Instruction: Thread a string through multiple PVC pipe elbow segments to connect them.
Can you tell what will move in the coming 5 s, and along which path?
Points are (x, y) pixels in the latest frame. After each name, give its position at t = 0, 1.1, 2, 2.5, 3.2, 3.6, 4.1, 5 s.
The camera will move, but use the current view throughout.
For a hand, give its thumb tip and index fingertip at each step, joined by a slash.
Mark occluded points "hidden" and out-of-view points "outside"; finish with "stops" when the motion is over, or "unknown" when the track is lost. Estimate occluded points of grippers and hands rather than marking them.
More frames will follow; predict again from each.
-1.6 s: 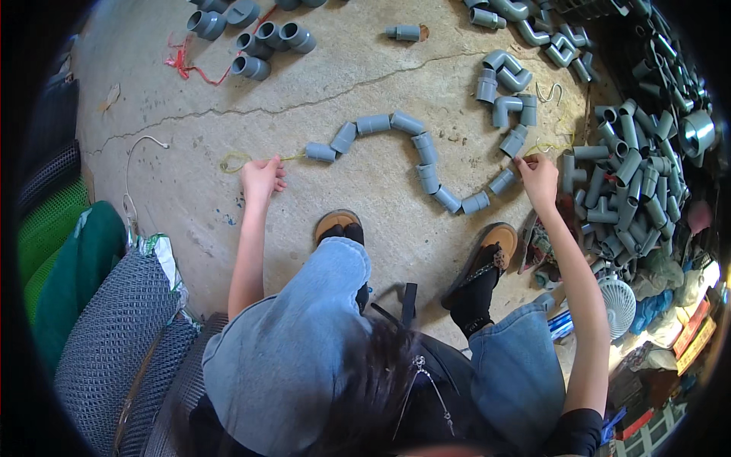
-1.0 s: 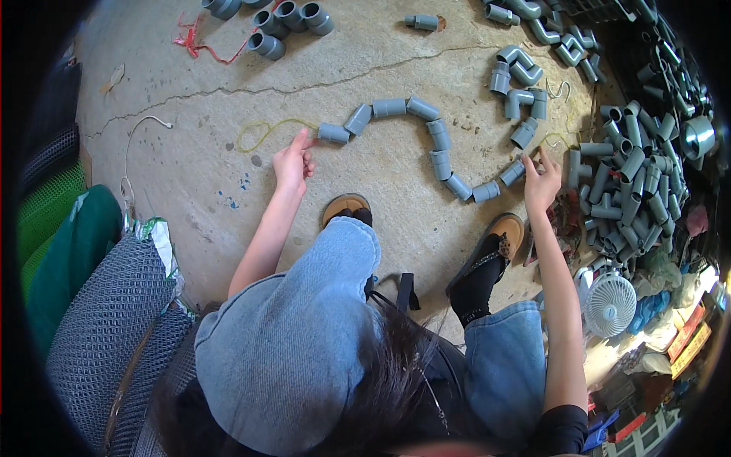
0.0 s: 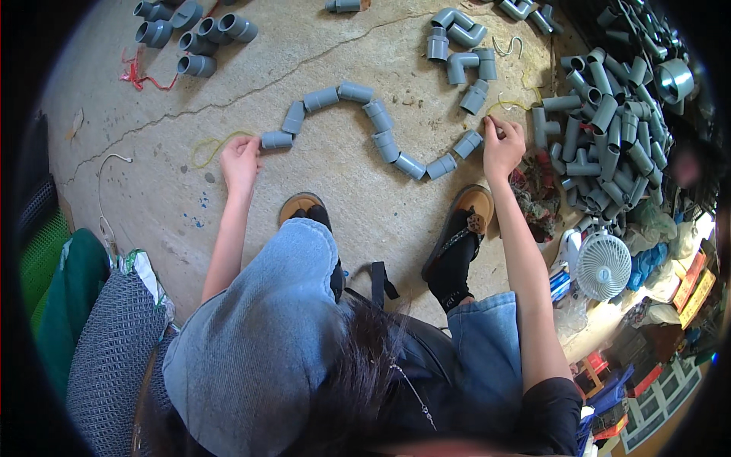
yellow string threaded with grey PVC fittings: (380, 126) (338, 103) (381, 108) (377, 105) (365, 102) (335, 116) (331, 117) (339, 112)
left hand: (254, 139)/(256, 141) (267, 112)/(277, 99) (302, 141)/(305, 132) (295, 141)/(295, 143) (289, 149)/(280, 168) (285, 142)/(285, 161) (268, 133)/(268, 153) (257, 120)/(257, 137)
right hand: (488, 122)/(494, 120) (351, 96)/(355, 91) (312, 146)/(314, 133) (321, 137)/(305, 113) (328, 141)/(305, 114) (312, 155)/(294, 125) (452, 58)/(436, 70) (302, 141)/(304, 124)

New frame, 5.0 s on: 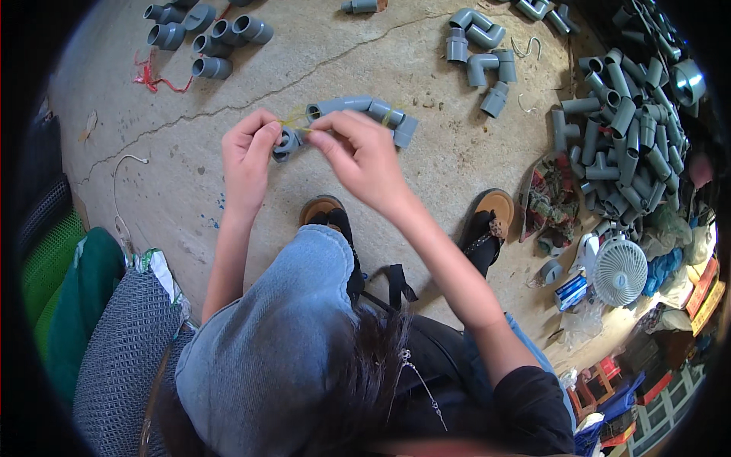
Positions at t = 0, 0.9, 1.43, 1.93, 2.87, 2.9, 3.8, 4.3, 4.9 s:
yellow string threaded with grey PVC fittings: (356, 117) (333, 118) (331, 118) (343, 119) (357, 117) (358, 115) (369, 117) (339, 121) (338, 117)
left hand: (272, 126)/(273, 142) (266, 112)/(275, 115) (277, 97)/(294, 93) (286, 106)/(296, 99) (233, 92)/(250, 114) (232, 93)/(250, 115) (264, 113)/(283, 116) (272, 108)/(282, 126) (250, 84)/(259, 104)
right hand: (319, 147)/(320, 129) (387, 59)/(374, 71) (356, 65)/(345, 75) (395, 70)/(388, 79) (285, 131)/(291, 113) (284, 132)/(290, 115) (266, 94)/(272, 86) (530, 30)/(512, 26) (390, 114)/(399, 85)

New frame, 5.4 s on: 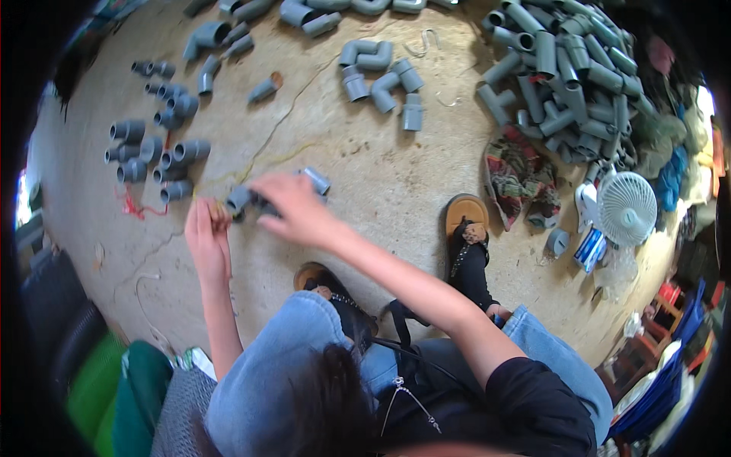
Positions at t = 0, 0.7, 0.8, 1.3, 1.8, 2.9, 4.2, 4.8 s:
yellow string threaded with grey PVC fittings: (274, 194) (278, 193) (278, 196) (276, 209) (278, 210) (274, 207) (276, 211) (291, 200)
left hand: (201, 202)/(211, 219) (217, 213)/(226, 226) (227, 215)/(225, 207) (231, 209)/(207, 176) (260, 210)/(253, 204) (216, 221)/(215, 215) (155, 270)/(156, 263) (184, 277)/(183, 283)
right hand: (266, 223)/(256, 189) (259, 206)/(257, 204) (260, 209)/(258, 204) (263, 220)/(262, 210) (270, 200)/(265, 187) (273, 150)/(268, 160) (521, 54)/(494, 52) (432, 17)/(436, 33)

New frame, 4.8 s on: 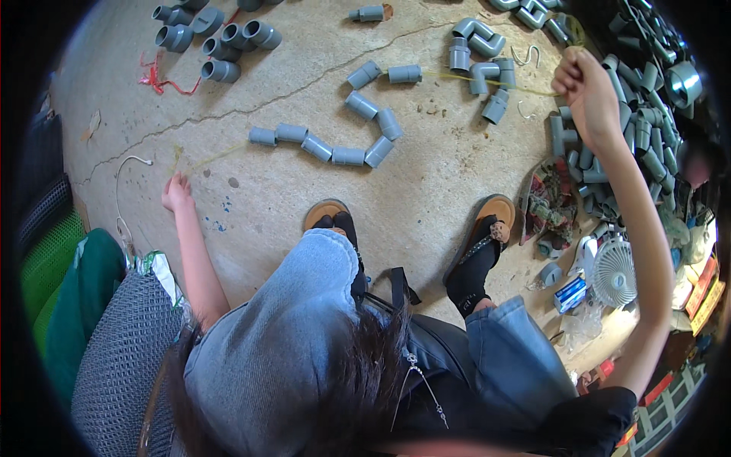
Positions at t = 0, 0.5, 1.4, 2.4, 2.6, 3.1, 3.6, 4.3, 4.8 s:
yellow string threaded with grey PVC fittings: (352, 128) (365, 122) (343, 128) (374, 131) (375, 131) (375, 132) (376, 132) (351, 130) (377, 133)
left hand: (178, 171)/(174, 178) (387, 158)/(397, 132) (180, 168)/(178, 172) (132, 121)/(128, 122) (131, 124)/(130, 127) (134, 125)/(131, 127) (133, 131)/(133, 133) unknown
right hand: (577, 51)/(573, 64) (547, 106)/(532, 121) (533, 161)/(524, 171) (508, 228)/(502, 219) (509, 226)/(506, 216) (511, 230)/(504, 218) (511, 225)/(501, 214) (500, 216)/(497, 210) (503, 222)/(495, 214)

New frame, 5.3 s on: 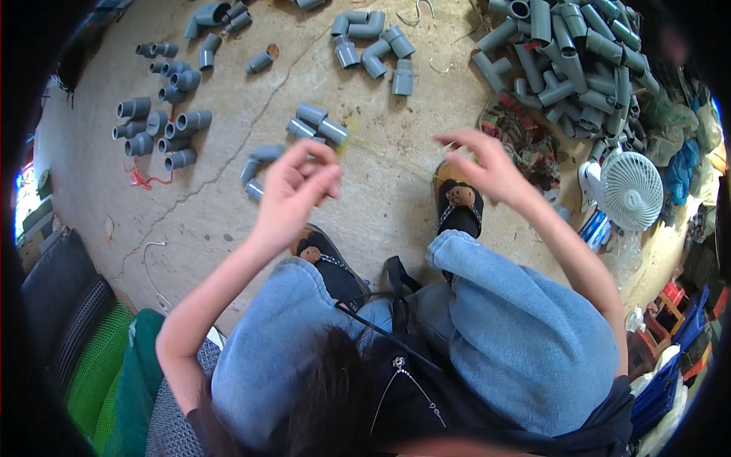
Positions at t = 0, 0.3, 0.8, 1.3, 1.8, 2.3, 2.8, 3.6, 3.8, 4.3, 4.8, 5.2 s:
yellow string threaded with grey PVC fittings: (280, 146) (306, 137) (350, 133) (393, 95) (317, 119) (309, 131) (307, 134) (302, 135) (303, 137) (301, 138) (310, 132) (317, 126)
grey PVC threaded adapter: hidden hidden outside outside (402, 34) (385, 72) (414, 99) (417, 135) (417, 142) (391, 120) (354, 125) (363, 133)
left hand: (334, 169)/(333, 163) (408, 136)/(404, 134) (437, 32)/(422, 31) outside (377, 34)/(392, 33) (371, 78)/(372, 72) (401, 106)/(394, 95) (390, 131)/(392, 126) (391, 140)/(393, 135) (369, 123)/(377, 122) (323, 127)/(352, 117) (347, 126)/(355, 123)
right hand: (452, 156)/(441, 137) (417, 129)/(400, 121) (465, 78)/(457, 78) (466, 62)/(454, 61) (446, 64)/(440, 61) (420, 81)/(421, 74) (410, 99)/(414, 84) (415, 136)/(410, 119) (414, 144)/(408, 128) (416, 130)/(400, 113) (405, 127)/(404, 117) (392, 132)/(394, 123)

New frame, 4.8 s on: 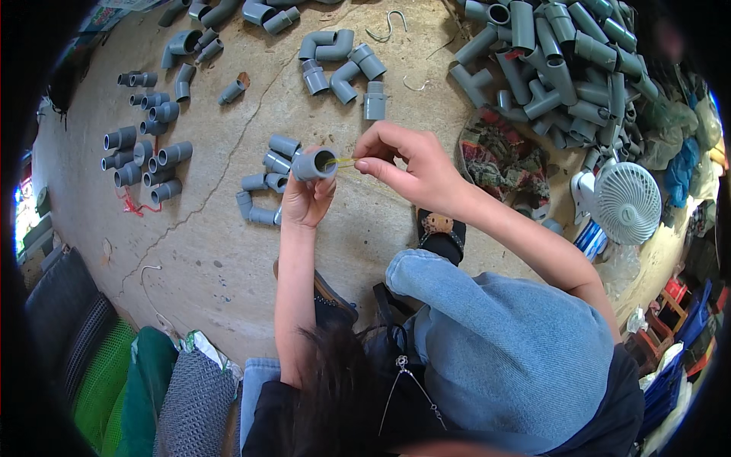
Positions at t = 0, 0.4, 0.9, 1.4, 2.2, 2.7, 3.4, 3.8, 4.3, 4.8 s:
grey PVC threaded adapter: (314, 166) (321, 177) (331, 159) (351, 163) (371, 185) (367, 174) (357, 164) (372, 157) (373, 174) (315, 184)
left hand: (288, 165)/(318, 151) (311, 164)/(320, 159) (316, 156)/(316, 141) (330, 159)/(335, 147) (349, 182)/(351, 168) (343, 169)/(351, 157) (341, 163)/(344, 162) (315, 147)/(316, 142) (293, 152)/(304, 150) (487, 220)/(483, 206)
right hand: (365, 166)/(365, 154) (348, 176)/(350, 166) (351, 165)/(357, 146) (376, 160)/(374, 150) (373, 180)/(375, 174) (362, 173)/(361, 173) (374, 164)/(362, 160) (381, 150)/(362, 145) (379, 186)/(368, 159) (379, 215)/(364, 204)

